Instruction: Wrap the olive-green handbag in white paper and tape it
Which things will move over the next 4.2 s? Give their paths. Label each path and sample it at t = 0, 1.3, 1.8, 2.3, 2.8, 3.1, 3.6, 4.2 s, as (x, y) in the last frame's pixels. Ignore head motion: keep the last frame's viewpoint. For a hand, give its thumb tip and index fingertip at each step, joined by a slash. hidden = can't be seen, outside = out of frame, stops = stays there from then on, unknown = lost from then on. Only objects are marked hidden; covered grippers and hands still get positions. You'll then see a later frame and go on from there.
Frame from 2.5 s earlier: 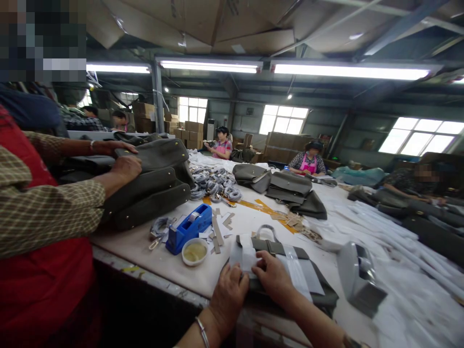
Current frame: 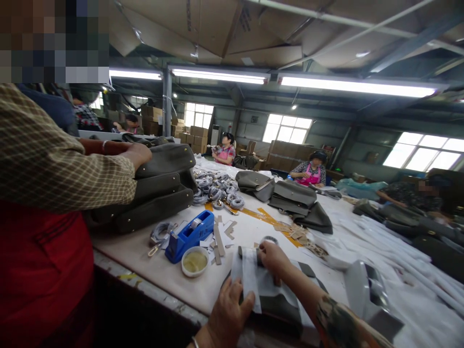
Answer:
olive-green handbag: (274, 288) (273, 286) (286, 290) (288, 292) (288, 292) (289, 295) (289, 294) (284, 291)
right hand: (261, 252)/(259, 249) (263, 259)/(255, 252) (261, 312)/(256, 304) (265, 300)/(264, 312) (266, 303)/(266, 317) (265, 309)/(264, 321) (263, 319)/(261, 325) (264, 315)/(258, 298)

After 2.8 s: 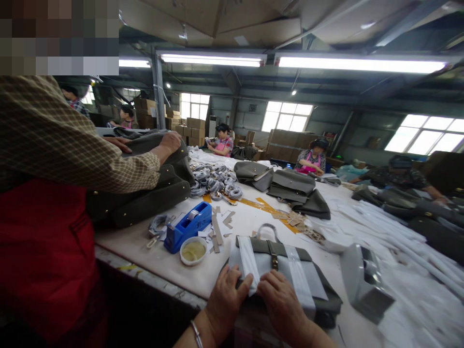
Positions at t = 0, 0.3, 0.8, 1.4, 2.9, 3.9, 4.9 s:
white paper strip: (248, 263) (248, 265) (247, 263) (247, 263) (247, 263) (254, 213) (260, 211)
right hand: (261, 287)/(261, 300) (259, 293)/(259, 303) (258, 302)/(256, 307) (260, 298)/(253, 283) (249, 315)/(256, 314) (266, 190)/(267, 194) (269, 189)/(270, 193)

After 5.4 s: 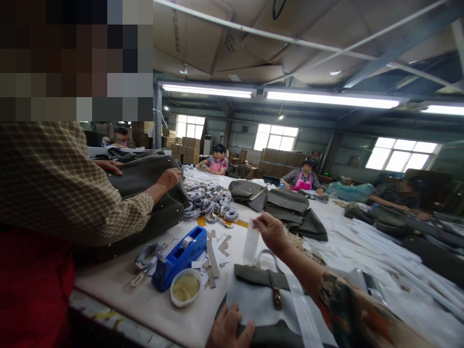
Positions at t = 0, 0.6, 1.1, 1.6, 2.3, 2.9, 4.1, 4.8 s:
olive-green handbag: (280, 313) (285, 317) (288, 323) stops
white paper strip: (251, 243) (255, 301) (253, 301) (253, 313) (254, 303) (254, 302) (255, 310) (255, 312)
left hand: (244, 323)/(251, 323) (242, 330)/(248, 325) (246, 333)/(259, 321) (249, 334)/(257, 324) (249, 333)/(257, 325) (250, 335)/(258, 324) outside/(258, 338) outside/(260, 340)
right hand: (255, 221)/(256, 227) (264, 345)/outside outside outside (260, 341)/(258, 347) outside/(254, 340) outside outside

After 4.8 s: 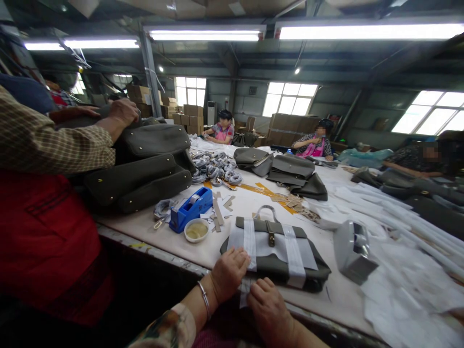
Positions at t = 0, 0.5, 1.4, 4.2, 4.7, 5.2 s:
piece of clear tape: hidden hidden hidden hidden (362, 266) (322, 258)
left hand: (247, 268)/(252, 261) (246, 271)/(254, 263) (242, 257)/(248, 263) unknown
right hand: (248, 299)/(252, 309) (252, 263)/(256, 272) (252, 253)/(255, 258) (367, 247)/(372, 255) (366, 266)/(363, 271) (328, 261)/(322, 257)

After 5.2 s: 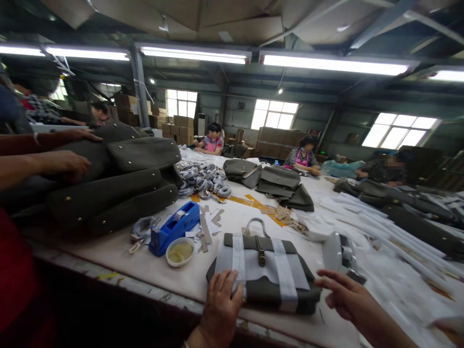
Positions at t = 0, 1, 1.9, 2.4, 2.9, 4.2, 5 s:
piece of clear tape: (315, 280) (241, 263) hidden hidden hidden hidden hidden
piece of clear tape: hidden hidden hidden hidden (354, 292) (240, 259) (240, 266)
right hand: (320, 283)/(314, 278) (250, 283)/(241, 261) (306, 239)/(303, 235) (353, 266)/(358, 272) (353, 290)/(355, 298) (244, 272)/(242, 252) (267, 263)/(264, 248)

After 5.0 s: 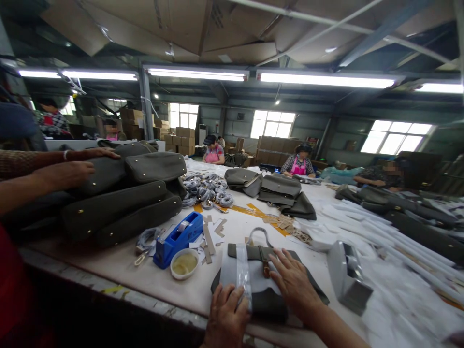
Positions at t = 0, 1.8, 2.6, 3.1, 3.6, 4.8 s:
olive-green handbag: (267, 282) (265, 273) (266, 262) (263, 283) (267, 284) (261, 288)
folded white foam sheet: hidden hidden hidden hidden (361, 289) (279, 267)
left hand: (248, 309)/(248, 301) (265, 293)/(275, 295) unknown
right hand: (271, 272)/(268, 258) (274, 281)/(267, 259) unknown

